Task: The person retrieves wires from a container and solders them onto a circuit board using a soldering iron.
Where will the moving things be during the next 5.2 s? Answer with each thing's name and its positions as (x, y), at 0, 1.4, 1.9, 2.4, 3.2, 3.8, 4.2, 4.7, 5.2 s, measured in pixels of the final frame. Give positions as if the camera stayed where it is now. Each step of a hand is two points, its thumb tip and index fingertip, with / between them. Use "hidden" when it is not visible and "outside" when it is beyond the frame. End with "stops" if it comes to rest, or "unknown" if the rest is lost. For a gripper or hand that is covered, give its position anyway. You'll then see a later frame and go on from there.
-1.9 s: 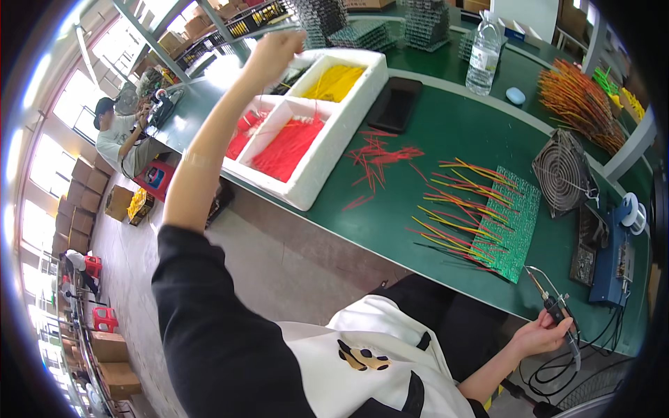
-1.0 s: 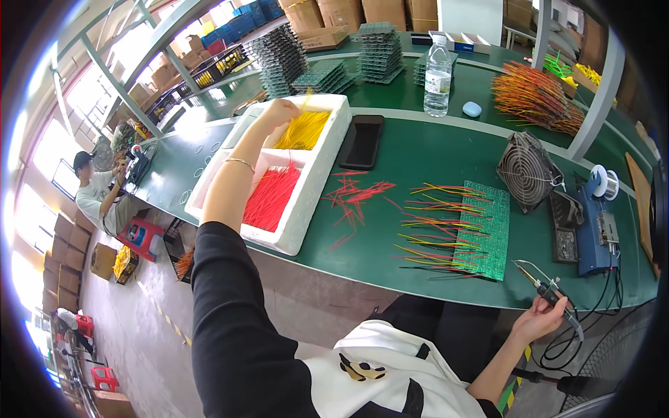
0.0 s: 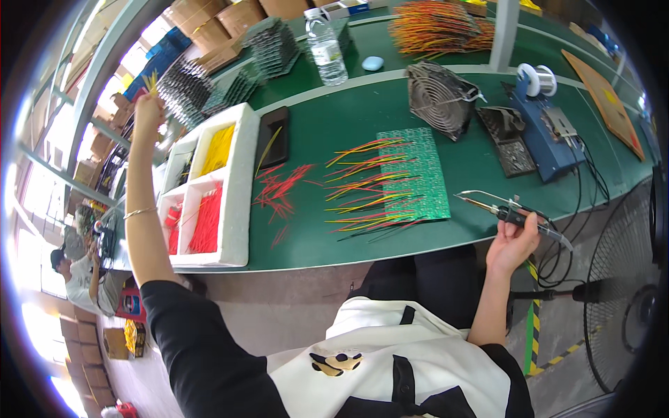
soldering iron: (512, 216) (508, 215) (507, 217) (520, 204) (500, 191) (494, 194) (489, 196) stops
bunch of yellow wires: (152, 89) (266, 139) (202, 117) (382, 125) (392, 171) (392, 180) stops
green circuit board with wires: (413, 175) (413, 175) (413, 175) (413, 175) (431, 221) stops
left hand: (157, 94)/(161, 103) (266, 150)/(257, 148) (201, 126)/(196, 123) (391, 133)/(379, 132) (400, 178)/(394, 181) stops
right hand: (534, 214)/(522, 211) (531, 212)/(519, 214) (530, 216)/(519, 216) (542, 213)/(526, 204) (522, 188)/(508, 188) unknown

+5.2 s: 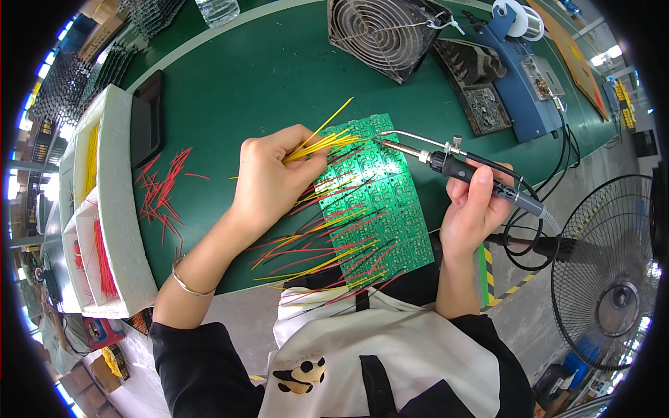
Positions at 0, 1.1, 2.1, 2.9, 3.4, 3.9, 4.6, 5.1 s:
soldering iron: (455, 168) (455, 167) (490, 174) (502, 181) (463, 165) (451, 166) stops
bunch of yellow wires: (308, 149) (312, 147) (307, 144) (334, 185) (327, 170) (327, 186) stops
green circuit board with wires: (372, 198) (372, 198) (372, 198) (358, 180) (355, 169) stops
left hand: (321, 150)/(313, 155) (319, 150)/(313, 152) (312, 147)/(307, 143) (331, 183)/(343, 168) (319, 162)/(332, 147) (324, 162)/(328, 154) stops
right hand: (485, 169)/(471, 162) (482, 170)/(473, 161) (521, 184)/(500, 173) (530, 190)/(514, 177) (491, 165)/(478, 157) (475, 167)/(469, 161) stops

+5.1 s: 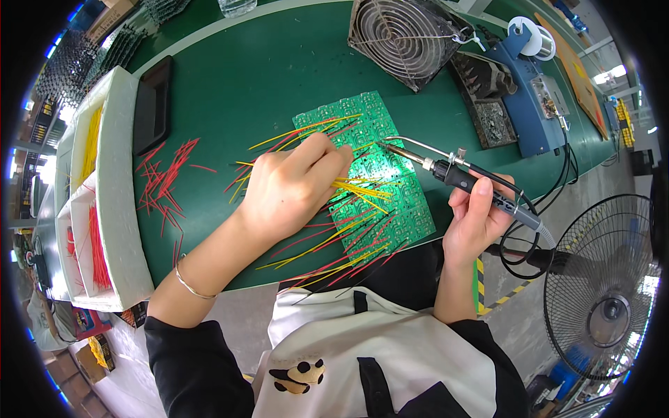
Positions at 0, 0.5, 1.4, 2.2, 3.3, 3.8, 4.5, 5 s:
soldering iron: (458, 178) (474, 181) (481, 175) (479, 177) (458, 172) (459, 168) (454, 169) (454, 170)
bunch of yellow wires: (343, 186) (343, 185) (332, 127) (325, 153) (346, 171) (331, 171) stops
green circuit board with wires: (366, 172) (366, 172) (349, 148) (349, 136) stops
left hand: (334, 165)/(341, 155) (335, 164)/(340, 156) (319, 133)/(321, 120) (319, 162)/(322, 151) (337, 156)/(354, 137) (332, 150)/(347, 136) stops
right hand: (487, 178)/(476, 171) (501, 186)/(490, 177) (513, 185)/(495, 172) (509, 185)/(496, 177) (481, 179)/(475, 172) (482, 171)/(476, 167) stops

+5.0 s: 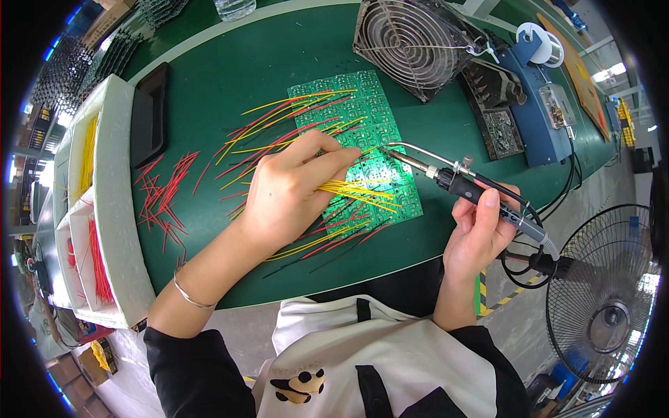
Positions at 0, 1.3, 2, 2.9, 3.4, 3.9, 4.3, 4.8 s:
soldering iron: (463, 186) (463, 187) (460, 188) (469, 186) (477, 187) (479, 193) stops
bunch of yellow wires: (337, 187) (336, 186) (337, 185) (338, 183) (352, 226) (345, 178) (336, 174) (334, 160)
green circuit board with wires: (355, 147) (355, 147) (355, 147) (355, 147) (355, 147) (349, 123) stops
left hand: (336, 169)/(353, 154) (337, 167)/(353, 153) (339, 166)/(354, 152) (341, 166)/(353, 152) (346, 202)/(353, 183) (340, 179)/(335, 160) (334, 177)/(321, 162) (343, 152)/(333, 138)
right hand: (493, 190)/(484, 185) (489, 194)/(482, 186) (488, 193)/(479, 186) (503, 192)/(487, 183) (506, 195)/(493, 187) (508, 199)/(496, 190) (503, 199)/(492, 191) (503, 202)/(493, 196)

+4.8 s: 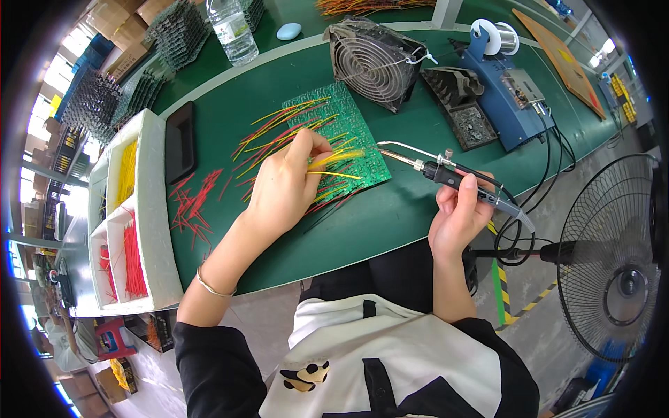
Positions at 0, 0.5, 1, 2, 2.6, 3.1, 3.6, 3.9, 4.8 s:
soldering iron: (445, 177) (445, 178) (437, 176) (434, 178) (431, 180) (433, 178) (450, 175) (451, 176) (462, 202)
bunch of yellow wires: (322, 163) (331, 163) (322, 181) (323, 185) (325, 186) (326, 185) (312, 177) (246, 188) (350, 204)
left hand: (328, 157)/(319, 146) (329, 165)/(332, 159) (328, 179)/(328, 170) (331, 179)/(327, 173) (330, 179)/(327, 175) (329, 181)/(327, 175) (310, 179)/(316, 149) (245, 197)/(247, 194) (342, 190)/(341, 184)
right hand: (469, 178)/(461, 176) (468, 180)/(462, 179) (464, 173)/(453, 171) (457, 175)/(450, 175) (452, 179)/(447, 178) (454, 179)/(450, 177) (476, 176)/(465, 172) (478, 180)/(468, 175) (485, 207)/(475, 203)

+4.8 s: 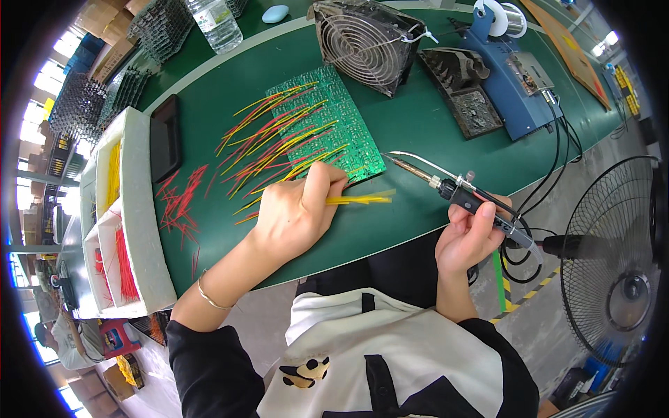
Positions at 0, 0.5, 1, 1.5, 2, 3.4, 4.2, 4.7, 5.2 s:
soldering iron: (464, 198) (446, 204) (445, 204) (445, 203) (444, 204) (446, 201) (443, 202) (449, 200) hidden
right hand: (489, 204)/(477, 198) (475, 205)/(465, 203) (472, 206)/(462, 202) (471, 207)/(461, 201) (469, 205)/(463, 204) (474, 205)/(465, 202) (471, 204)/(462, 202) (478, 204)/(463, 198) unknown

